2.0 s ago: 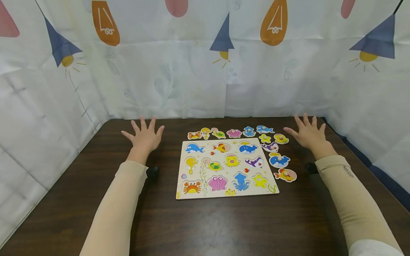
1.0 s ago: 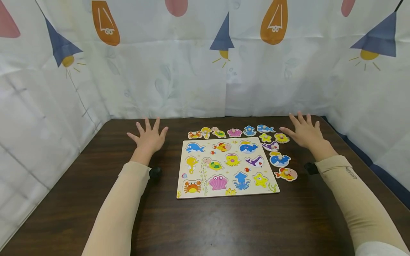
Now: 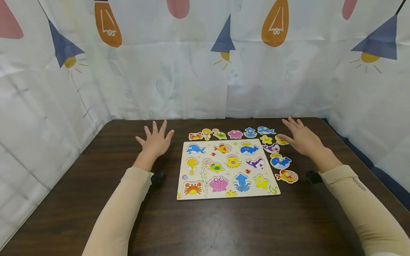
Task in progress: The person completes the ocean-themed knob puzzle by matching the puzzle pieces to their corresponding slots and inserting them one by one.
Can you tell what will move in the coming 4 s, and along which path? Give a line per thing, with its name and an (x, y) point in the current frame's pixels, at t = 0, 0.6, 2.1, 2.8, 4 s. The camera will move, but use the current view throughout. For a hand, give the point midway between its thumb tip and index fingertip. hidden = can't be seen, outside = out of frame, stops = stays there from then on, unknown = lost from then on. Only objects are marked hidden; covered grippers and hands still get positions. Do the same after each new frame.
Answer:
right hand: (276, 128) (273, 132) (270, 145) (269, 148) (268, 150)

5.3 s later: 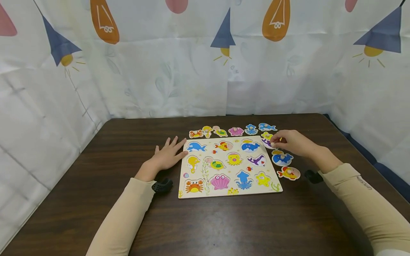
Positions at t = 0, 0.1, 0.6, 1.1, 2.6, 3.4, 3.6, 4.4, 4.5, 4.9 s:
purple shark puzzle piece: (269, 144) (267, 144) (260, 151) (256, 160) stops
right hand: (267, 146) (266, 147) (261, 154) (255, 162) (254, 164) (253, 165) (253, 165) (264, 155) (265, 155) (273, 157)

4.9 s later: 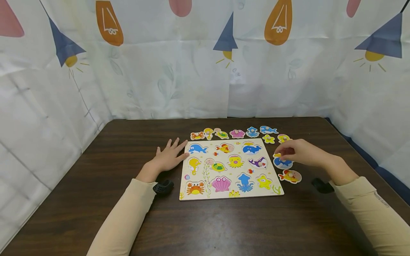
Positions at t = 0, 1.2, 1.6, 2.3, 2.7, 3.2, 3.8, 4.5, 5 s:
blue spouting whale puzzle piece: (283, 162) (282, 161) (282, 161) (281, 157) (277, 153) (268, 149) (260, 148) (253, 149) (251, 149)
right hand: (274, 159) (279, 163) (279, 163) (278, 158) (272, 153) (265, 149) (257, 148) (250, 149) (246, 149)

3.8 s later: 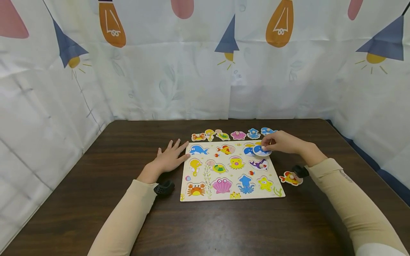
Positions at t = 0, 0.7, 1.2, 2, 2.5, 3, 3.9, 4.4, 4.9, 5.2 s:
blue spouting whale puzzle piece: (261, 149) (254, 150) stops
right hand: (258, 150) (251, 150) (247, 150) (246, 150) (247, 149) (255, 150) (276, 169) (280, 180) (285, 182) (287, 182)

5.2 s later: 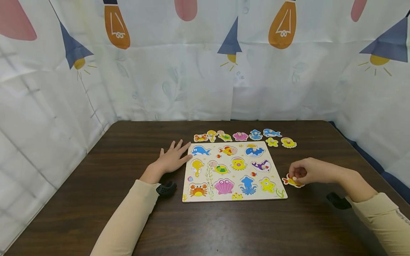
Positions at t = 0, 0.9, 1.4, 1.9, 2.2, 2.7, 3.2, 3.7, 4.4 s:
orange and yellow fish puzzle piece: (293, 181) (293, 174) (285, 160) (267, 151) (259, 149) (249, 147) (236, 147) (230, 150) (227, 150)
right hand: (289, 184) (291, 175) (284, 161) (266, 152) (256, 150) (245, 148) (233, 148) (226, 151) (222, 151)

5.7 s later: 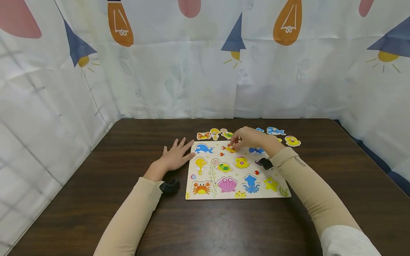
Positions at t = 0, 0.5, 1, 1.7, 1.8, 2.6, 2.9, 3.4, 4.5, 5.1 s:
right hand: (226, 149) (239, 141) (254, 133) (279, 131) (281, 132) (286, 139) stops

